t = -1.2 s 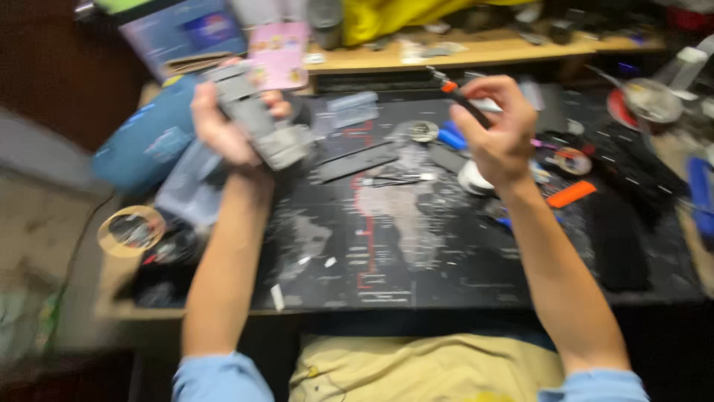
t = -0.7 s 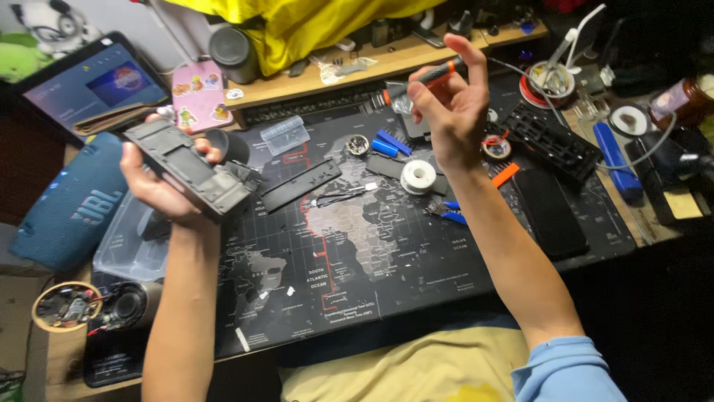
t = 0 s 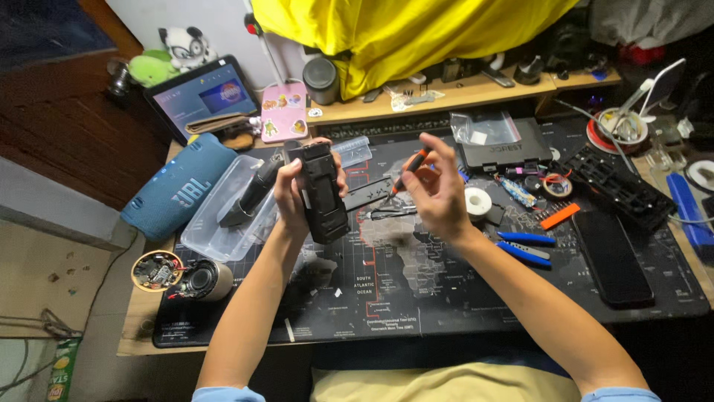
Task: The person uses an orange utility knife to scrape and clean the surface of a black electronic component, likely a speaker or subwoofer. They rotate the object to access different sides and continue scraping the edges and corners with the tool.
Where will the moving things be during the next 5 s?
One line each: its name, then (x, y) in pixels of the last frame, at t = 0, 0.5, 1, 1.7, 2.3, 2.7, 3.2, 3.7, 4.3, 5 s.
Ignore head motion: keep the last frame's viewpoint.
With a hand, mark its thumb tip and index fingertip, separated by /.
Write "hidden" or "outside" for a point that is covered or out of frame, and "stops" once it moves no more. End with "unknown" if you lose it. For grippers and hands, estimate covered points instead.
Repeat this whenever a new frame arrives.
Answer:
black rectangular speaker housing: (319, 192) (343, 225) (380, 257) (379, 253) (379, 253) (379, 253) (379, 263) (389, 231) (383, 232) (382, 230)
orange and black screwdriver-like tool: (411, 170) (399, 181) (433, 157) (425, 168) (423, 177) (416, 184) (438, 174) (435, 192) (425, 203) (421, 204)
left hand: (296, 162)/(328, 140) (365, 239)/(386, 206) (413, 276)/(414, 228) (399, 210)/(403, 207) (402, 209)/(402, 207) (400, 213)/(400, 209) (414, 249)/(404, 206) (403, 248)/(405, 211) stops
right hand: (405, 174)/(422, 133) (391, 189)/(403, 161) (429, 155)/(451, 121) (416, 166)/(439, 127) (411, 183)/(434, 145) (407, 191)/(417, 150) (421, 192)/(450, 136) (421, 209)/(439, 159) (416, 214)/(419, 178) (413, 216)/(415, 178)

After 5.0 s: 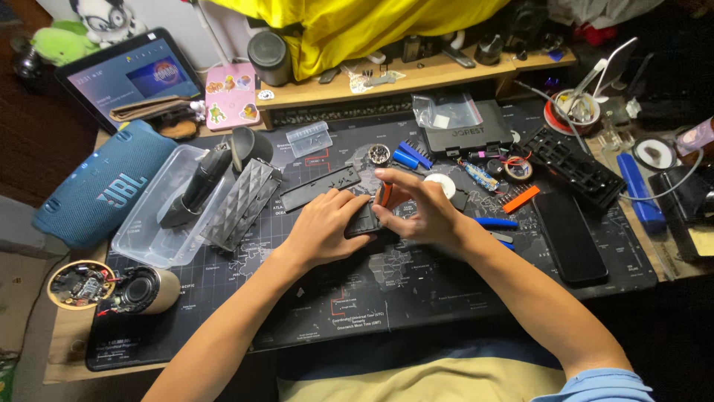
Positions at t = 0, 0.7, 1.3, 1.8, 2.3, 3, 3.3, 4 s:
orange and black screwdriver-like tool: (384, 195) (379, 200) (377, 203) (383, 198) (383, 203) (385, 200) (384, 211) (381, 213)
left hand: (366, 238)/(367, 198) (366, 237)/(366, 199) (367, 237)/(367, 202) (367, 237)/(368, 200) (366, 239)/(366, 200) (370, 239)/(369, 199) (369, 236)/(375, 210) (376, 236)/(369, 220)
right hand: (376, 209)/(376, 168) (373, 214)/(367, 179) (373, 217)/(366, 182) (382, 216)/(377, 175) (380, 215)/(374, 186) (384, 213)/(378, 179) (380, 219)/(372, 198) (383, 221)/(368, 198)

